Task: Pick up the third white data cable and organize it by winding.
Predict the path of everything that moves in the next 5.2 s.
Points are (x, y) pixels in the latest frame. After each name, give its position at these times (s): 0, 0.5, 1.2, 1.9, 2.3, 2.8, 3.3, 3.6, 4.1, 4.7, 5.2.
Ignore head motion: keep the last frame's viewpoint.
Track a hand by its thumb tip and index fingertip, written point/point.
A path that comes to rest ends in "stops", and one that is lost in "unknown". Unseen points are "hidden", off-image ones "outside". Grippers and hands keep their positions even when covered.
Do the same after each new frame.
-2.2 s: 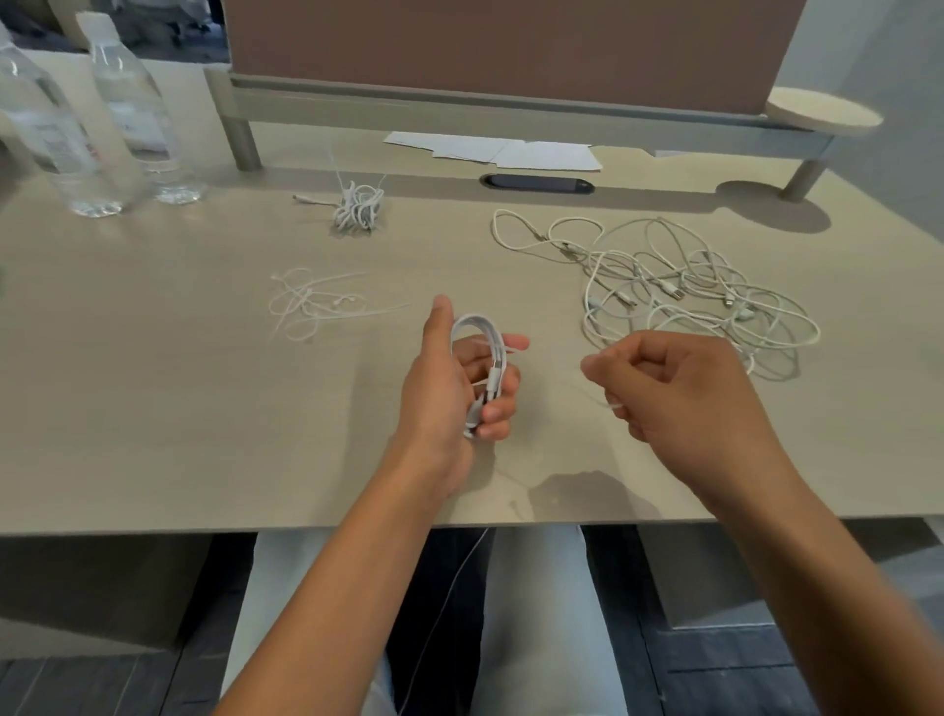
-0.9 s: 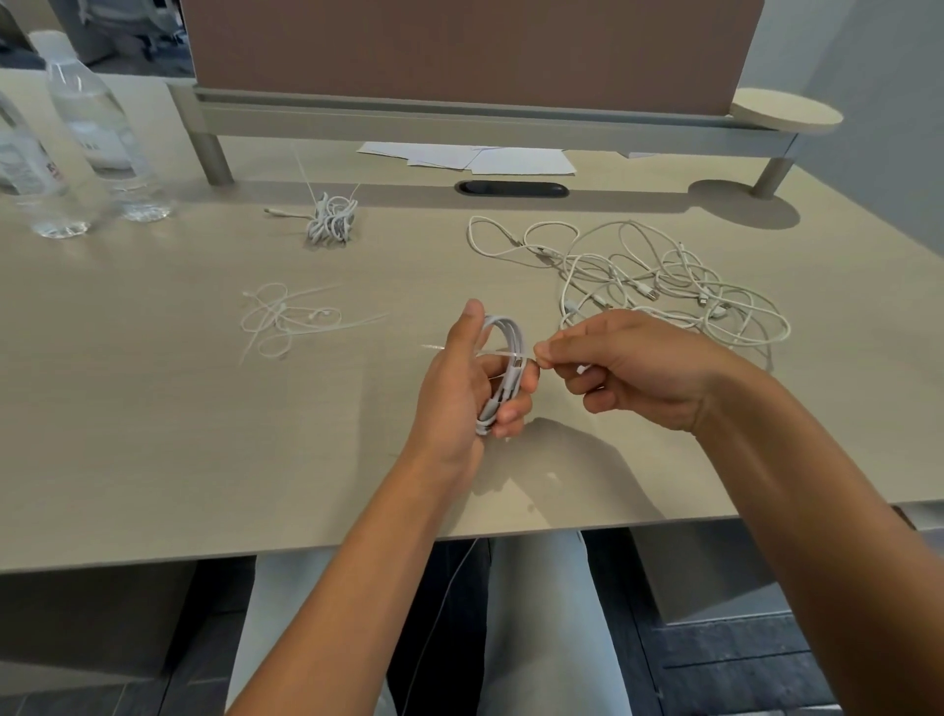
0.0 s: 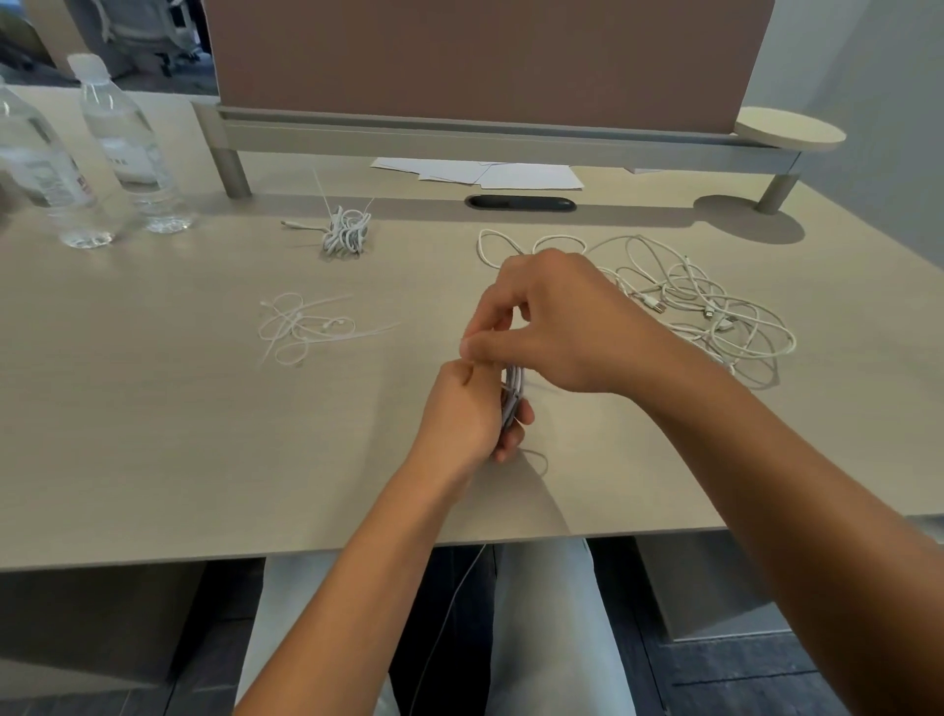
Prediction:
coiled white data cable: (510, 396) (501, 394) (480, 389) (479, 388) (477, 383) (487, 393) (480, 406) (477, 402) (476, 403) (492, 397) (484, 383)
white zip tie: (479, 360) (459, 358) (473, 373) (475, 368) (474, 380) (463, 368) (450, 353) (455, 370) (461, 382) (484, 368) (484, 384)
left hand: (486, 355)/(517, 388) (485, 340)/(513, 389) (452, 321)/(503, 370) (457, 318)/(512, 366) (442, 314)/(505, 338) (464, 357)/(488, 402) (466, 348)/(512, 371) (454, 326)/(515, 366) (458, 323)/(503, 372) (468, 318)/(534, 363) (458, 310)/(531, 343)
right hand: (463, 341)/(463, 342) (454, 328)/(454, 339) (506, 371)/(510, 362) (504, 354)/(490, 346) (500, 378)/(493, 370) (423, 328)/(431, 342) (405, 294)/(423, 323) (523, 306)/(480, 312) (482, 373)/(470, 366) (509, 346)/(503, 336) (509, 371)/(501, 367)

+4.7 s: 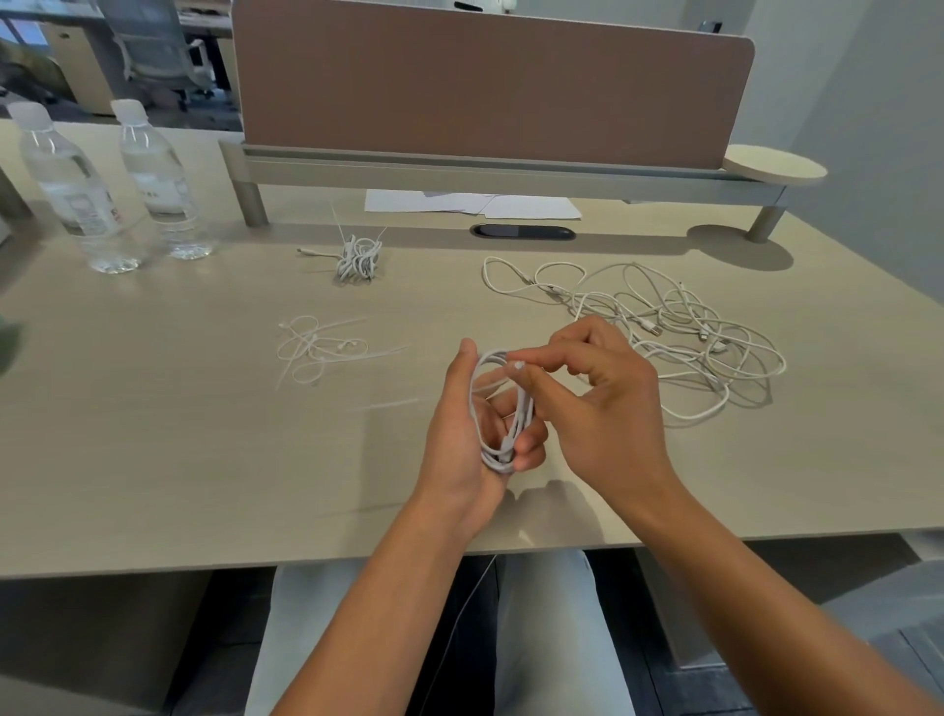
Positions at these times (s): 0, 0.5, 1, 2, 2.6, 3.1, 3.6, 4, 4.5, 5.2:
coiled white data cable: (501, 412) (493, 400) (511, 410) (509, 393) (508, 413) (527, 417) (536, 422) (536, 401) (539, 407) (540, 410)
white zip tie: (494, 385) (494, 400) (494, 393) (489, 378) (506, 365) (552, 401) (578, 396) (555, 389) (557, 407) (537, 410)
left hand: (478, 340)/(540, 381) (469, 332)/(536, 362) (514, 337)/(544, 381) (506, 391)/(524, 406) (516, 393)/(538, 399) (551, 415)/(573, 415) (568, 405)/(582, 416) (556, 360)/(567, 394) (550, 399)/(569, 414) (542, 420)/(555, 416)
right hand: (517, 365)/(512, 356) (517, 388)/(510, 384) (525, 380)/(515, 372) (459, 349)/(470, 369) (531, 338)/(515, 357) (565, 405)/(566, 406) (569, 403)/(571, 403) (570, 395)/(571, 397) (570, 414)/(572, 419) (565, 436)/(571, 433)

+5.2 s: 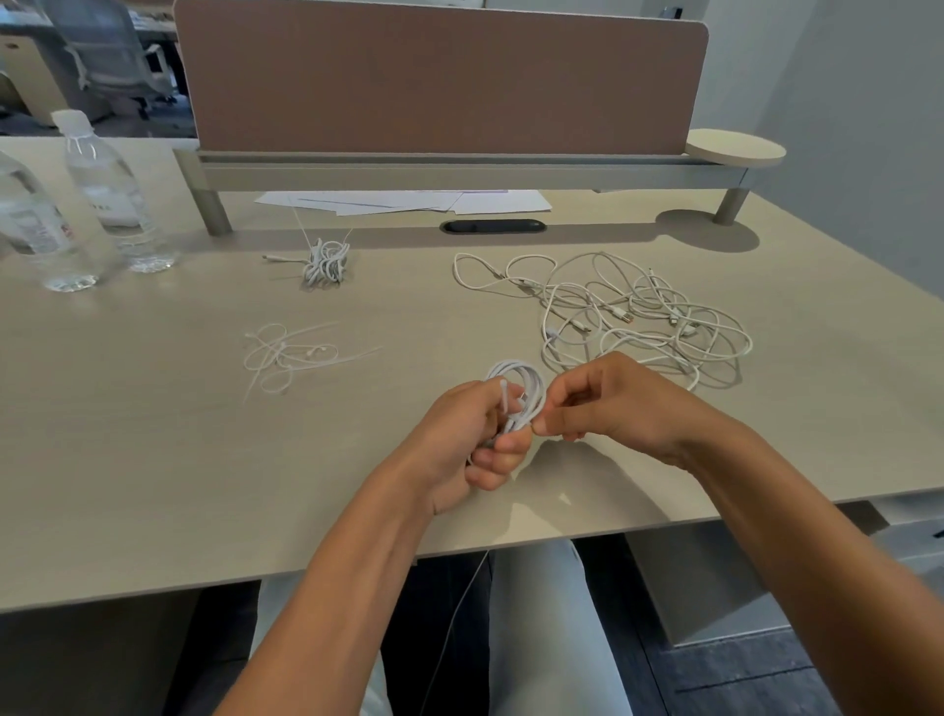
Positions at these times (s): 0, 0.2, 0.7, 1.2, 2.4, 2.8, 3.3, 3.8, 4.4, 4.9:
coiled white data cable: (509, 404) (505, 416) (500, 402) (527, 423) (513, 406) (520, 439) (532, 439) (529, 440) (537, 442) (548, 440)
white zip tie: (506, 404) (492, 413) (485, 418) (512, 449) (532, 385) (556, 414) (548, 418) (543, 423) (537, 440) (547, 443)
left hand: (512, 414)/(524, 410) (512, 430)/(524, 432) (503, 431)/(505, 424) (534, 458)/(546, 454) (552, 419)/(564, 426) (572, 434)/(555, 444) (569, 420)/(564, 455) (541, 425)/(575, 469) (504, 425)/(524, 430) (514, 423)/(527, 421)
right hand: (535, 429)/(541, 426) (523, 429)/(529, 422) (505, 406)/(510, 407) (529, 405)/(521, 411) (538, 373)/(536, 374) (561, 391)/(560, 391) (564, 398)/(560, 398) (563, 407)/(560, 411) (553, 414)/(556, 423) (567, 414)/(568, 423)

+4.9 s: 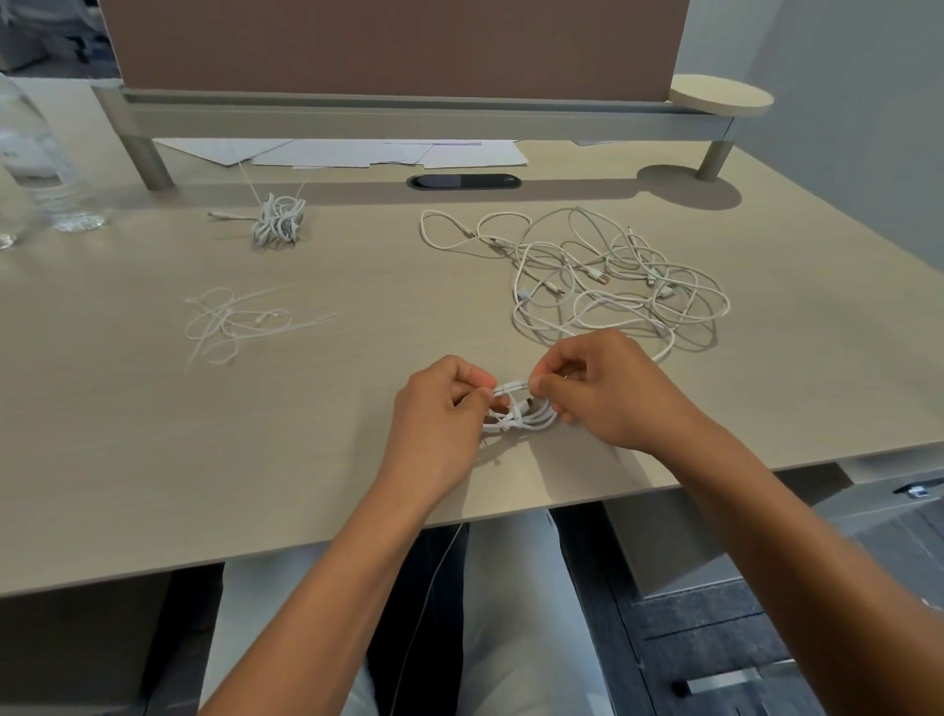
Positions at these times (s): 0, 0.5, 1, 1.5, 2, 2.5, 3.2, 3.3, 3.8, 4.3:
coiled white data cable: (515, 409) (517, 413) (524, 418) (533, 420) (537, 426) (537, 436) (533, 432) (533, 434) (542, 437) (540, 444)
white zip tie: (513, 412) (520, 415) (524, 418) (530, 418) (543, 407) (540, 405) (536, 402) (537, 402) (546, 397) (541, 396)
left hand: (480, 392)/(493, 389) (472, 416)/(497, 377) (511, 427)/(517, 417) (508, 413)/(514, 416) (499, 411)/(507, 407) (502, 409)/(506, 408) (512, 399)/(510, 404) (512, 397)/(512, 404) (523, 406)/(522, 412) (526, 406)/(523, 414)
right hand: (535, 381)/(536, 391) (538, 383)/(535, 394) (542, 386)/(536, 395) (547, 385)/(542, 398) (567, 390)/(554, 407) (561, 386)/(554, 403) (546, 386)/(545, 391) (551, 381)/(549, 388) (564, 376)/(560, 383) (552, 385)/(549, 384)

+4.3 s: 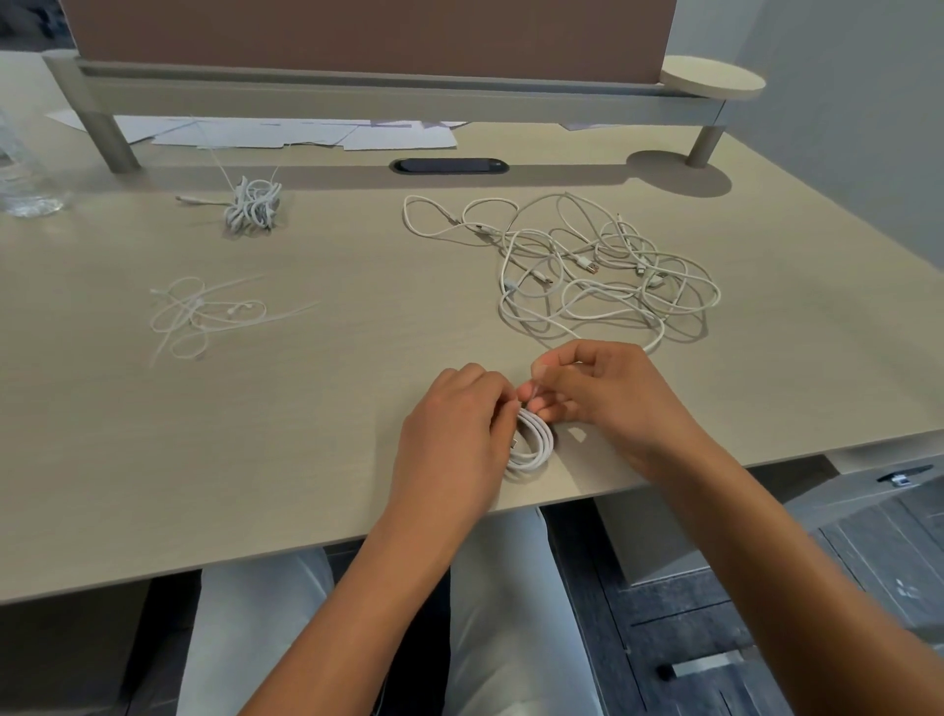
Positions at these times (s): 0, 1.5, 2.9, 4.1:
coiled white data cable: (527, 440) (537, 444) (522, 435) (517, 418)
left hand: (512, 401)/(510, 409) (523, 392)/(526, 404) (512, 396)/(517, 405) (496, 382)/(505, 384)
right hand: (539, 379)/(537, 378) (557, 361)/(547, 351) (543, 370)/(536, 388) (535, 392)/(530, 401)

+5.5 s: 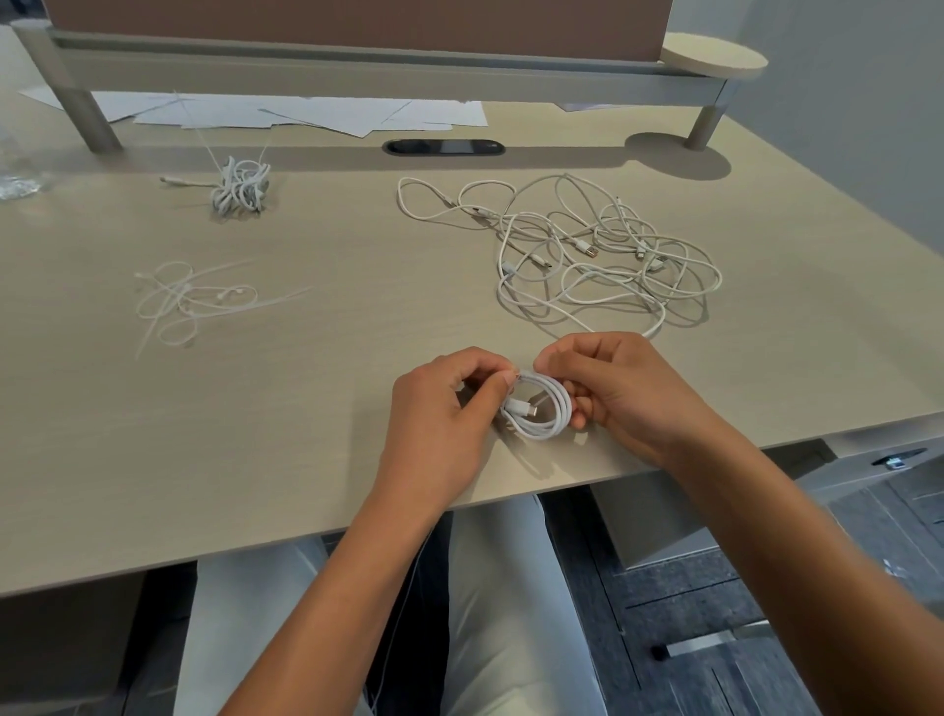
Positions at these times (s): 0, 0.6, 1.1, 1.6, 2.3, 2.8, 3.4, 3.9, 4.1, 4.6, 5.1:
coiled white data cable: (531, 404) (528, 404) (529, 412) (527, 418) (518, 415) (515, 422) (522, 409) (530, 419) (539, 421) (532, 420) (532, 429)
white zip tie: (524, 372) (522, 373) (526, 380) (527, 388) (518, 393) (514, 395) (509, 380) (525, 383) (532, 379) (522, 386) (517, 406)
left hand: (505, 377)/(514, 379) (503, 374)/(513, 377) (509, 383)/(517, 383) (512, 388)/(513, 388) (498, 394)/(509, 400) (500, 387)/(508, 397) (469, 384)/(480, 395) (515, 381)/(508, 420) (526, 373)/(531, 415) (499, 383)/(494, 418) (486, 394)/(476, 429)
right hand: (537, 365)/(534, 376) (536, 365)/(533, 376) (537, 376)/(536, 385) (536, 380)/(537, 390) (530, 385)/(531, 389) (524, 391)/(525, 393) (532, 379)/(537, 383) (531, 386)/(536, 388) (541, 382)/(541, 382) (535, 392)/(531, 390) (539, 409)/(534, 410)

